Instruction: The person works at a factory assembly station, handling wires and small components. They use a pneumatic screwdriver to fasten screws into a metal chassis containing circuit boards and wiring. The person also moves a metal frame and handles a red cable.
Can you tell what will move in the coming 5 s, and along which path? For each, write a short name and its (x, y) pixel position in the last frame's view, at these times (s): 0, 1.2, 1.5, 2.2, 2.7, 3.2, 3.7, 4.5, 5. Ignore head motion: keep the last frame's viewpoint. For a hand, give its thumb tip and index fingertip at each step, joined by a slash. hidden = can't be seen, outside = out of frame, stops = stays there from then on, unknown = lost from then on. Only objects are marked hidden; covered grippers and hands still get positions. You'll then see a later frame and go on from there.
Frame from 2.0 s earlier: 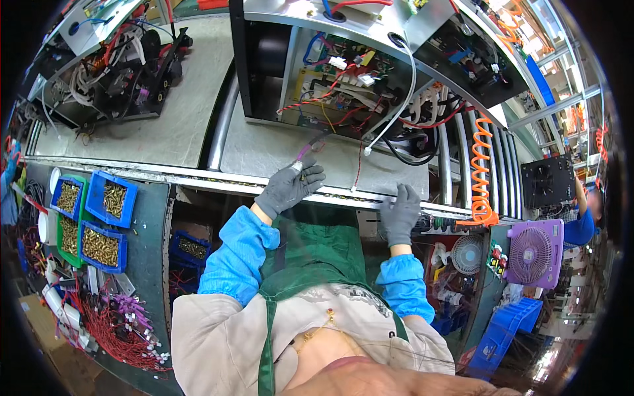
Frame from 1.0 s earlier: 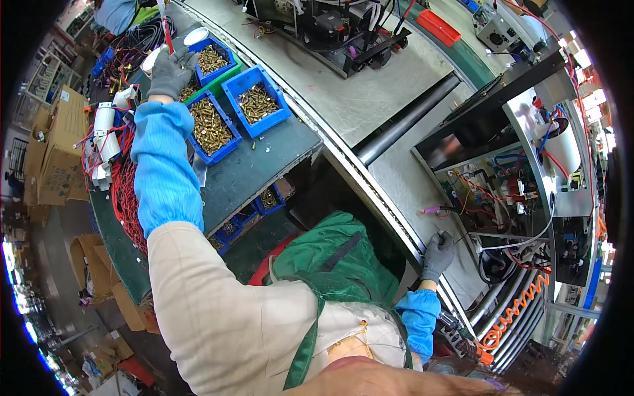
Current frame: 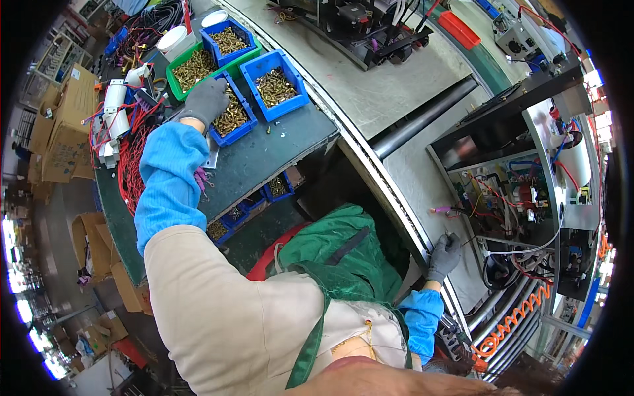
short purple-sleeved jumper: hidden hidden hidden (276, 97) (448, 231) (462, 236) (442, 225) (413, 228) (418, 226)
left hand: (224, 97)/(221, 90) (173, 143)/(177, 137) (195, 156)/(198, 154) (251, 92)/(260, 79) (451, 231)/(454, 228) (434, 228)/(442, 224) (436, 211)/(435, 217) (410, 221)/(408, 220) (416, 223)/(416, 217)
right hand: (445, 237)/(450, 234) (447, 236)/(452, 233) (447, 236)/(454, 232) (427, 256)/(459, 238) (438, 239)/(448, 236) (469, 249)/(466, 242) (452, 237)/(441, 230) (439, 230)/(443, 224) (425, 223)/(430, 221)

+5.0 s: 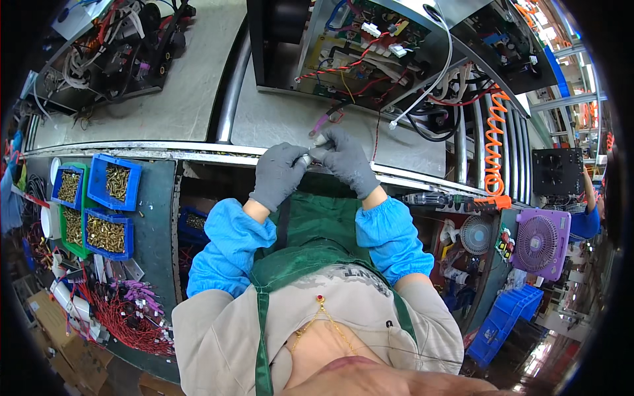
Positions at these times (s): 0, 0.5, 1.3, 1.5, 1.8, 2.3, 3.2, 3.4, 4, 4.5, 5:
short purple-sleeved jumper: (311, 160) (305, 159) (295, 156) (295, 156) hidden hidden hidden hidden (301, 129) (302, 131) (299, 122)
left hand: (306, 160)/(304, 154) (315, 156)/(314, 152) (296, 135)/(300, 133) (300, 135)/(302, 131) (328, 123)/(322, 122) (352, 151)/(346, 149) (310, 102)/(311, 102) (313, 104)/(314, 105) (307, 110)/(310, 114) (308, 110)/(310, 114) (301, 98)/(305, 97)
right hand: (314, 153)/(319, 145) (322, 147)/(324, 141) (341, 112)/(343, 116) (345, 112)/(348, 110) (348, 106)/(349, 99) (332, 123)/(340, 120) (322, 93)/(327, 86) (319, 100)/(322, 94) (321, 108)/(319, 101) (316, 113)/(314, 104) (352, 92)/(357, 82)

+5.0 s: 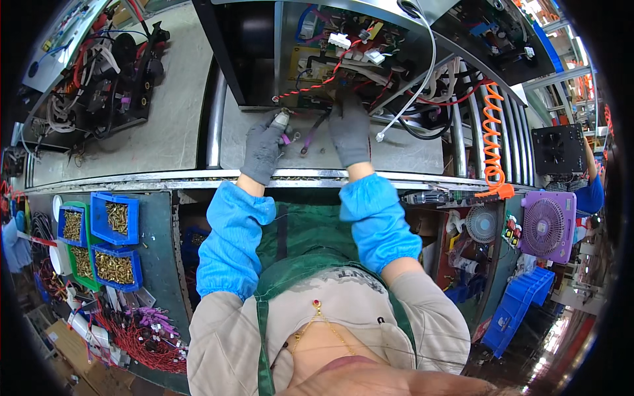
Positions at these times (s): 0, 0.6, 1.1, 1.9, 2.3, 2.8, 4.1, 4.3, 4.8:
black cable with purple-sleeved terminal: (309, 140) (309, 140) (309, 140) (304, 126) (318, 109) (312, 101) (308, 120) (305, 104) (305, 116)
left hand: (284, 114)/(288, 111) (303, 119)/(301, 115) (303, 115)/(300, 109) (294, 106)/(295, 104) (295, 104)/(296, 100) (294, 105)/(295, 101) (290, 100)/(293, 102) (287, 96)/(291, 98) (291, 100)/(294, 102)
right hand: (335, 100)/(339, 89) (326, 105)/(332, 97) (325, 108)/(329, 101) (310, 124)/(309, 112) (319, 116)/(323, 110) (312, 111)/(314, 103) (321, 121)/(318, 117) (313, 105)/(312, 99) (315, 102)/(317, 95)

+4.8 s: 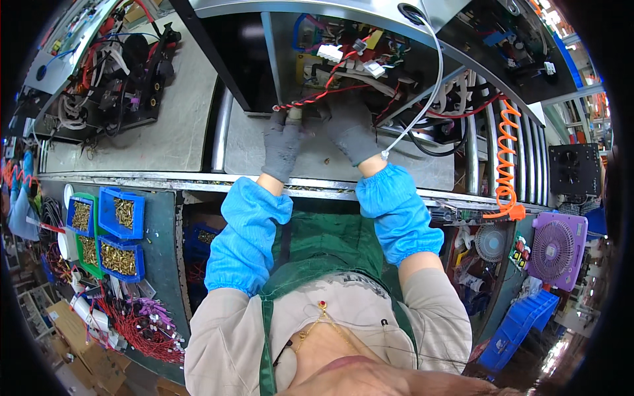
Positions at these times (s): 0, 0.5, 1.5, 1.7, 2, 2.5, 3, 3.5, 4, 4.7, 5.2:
pneumatic screwdriver: (444, 214) (444, 214) (444, 214) (444, 214) (444, 214) (444, 214) (444, 214) (444, 214) (444, 214) (437, 225) (368, 199)
black cable with purple-sleeved terminal: (310, 125) (314, 122) (321, 117) hidden hidden hidden hidden hidden hidden hidden hidden
left hand: (296, 108)/(300, 109) (312, 106)/(312, 105) (321, 119)/(314, 95) (319, 110)/(315, 97) (311, 118)/(308, 106) (316, 111)/(315, 91) (313, 109)/(316, 94) (314, 109)/(313, 105) (318, 100)/(317, 98) stops
right hand: (321, 110)/(324, 102) (323, 113)/(325, 104) (368, 141)/(370, 130) (332, 131)/(331, 117) (330, 123)/(327, 106) (336, 101)/(341, 89) (341, 102)/(341, 91) (338, 94)/(346, 87) (351, 137)/(349, 126) (451, 240)/(455, 228) (372, 229)/(367, 224)

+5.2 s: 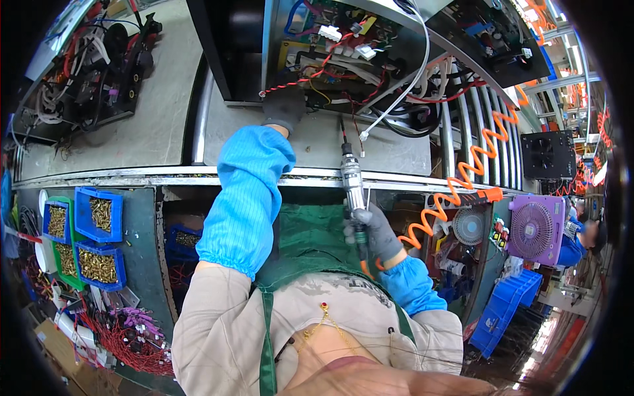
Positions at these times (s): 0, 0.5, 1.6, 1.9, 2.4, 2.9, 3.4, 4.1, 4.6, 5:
pneumatic screwdriver: (353, 183) (354, 185) (327, 154) (313, 160) (314, 161) (307, 159) (305, 157) (305, 157) (328, 179) (401, 182)
left hand: (297, 90)/(295, 92) (296, 90)/(294, 89) (299, 91)/(294, 85) (297, 93)/(293, 91) (295, 98)/(295, 92) (294, 101)/(292, 95) (293, 101)/(293, 94) (286, 105)/(285, 100) (285, 99)/(285, 90) (290, 109)/(292, 98)
right hand: (358, 213)/(351, 209) (372, 202)/(352, 189) (328, 168)/(337, 134) (325, 168)/(323, 135) (324, 167)/(322, 135) (306, 166)/(318, 131) (303, 165)/(315, 130) (303, 162)/(306, 141) (334, 177)/(326, 154) (396, 193)/(405, 167)

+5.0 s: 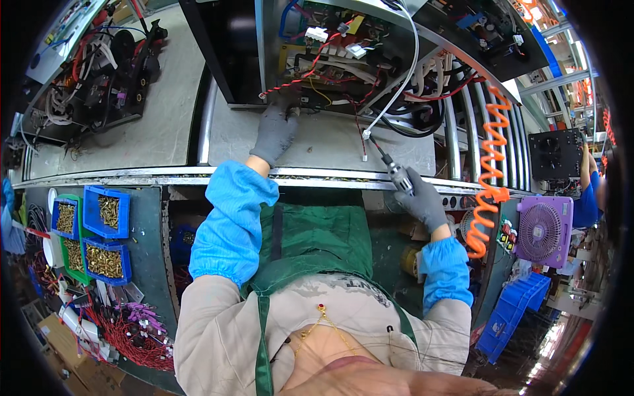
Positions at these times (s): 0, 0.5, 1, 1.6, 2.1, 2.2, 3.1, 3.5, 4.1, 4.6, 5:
pneumatic screwdriver: (404, 183) (404, 167) (379, 150) (393, 139) stops
thin red wire with white plug: (361, 136) (361, 136) (361, 136) (361, 136) (340, 132) (342, 137) (318, 146) (362, 132) (362, 132) (362, 132) hidden
left hand: (294, 111)/(296, 100) (301, 140)/(303, 134) (300, 136)/(301, 132) (326, 109)/(318, 106) (320, 102)/(322, 93) (321, 100)/(325, 89) (315, 101)/(315, 94) (277, 115)/(281, 114) (286, 113)/(282, 101) (290, 104)/(289, 98) (318, 110)/(319, 101)
right hand: (400, 195)/(410, 169) (401, 180)/(408, 154) (384, 163)/(386, 140) (339, 115)/(343, 115) (334, 106)/(339, 98) (332, 104)/(338, 96) (339, 112)/(344, 101) (354, 136)/(360, 122) (319, 155)/(319, 148) (325, 150)/(325, 140) (339, 129)/(343, 118)

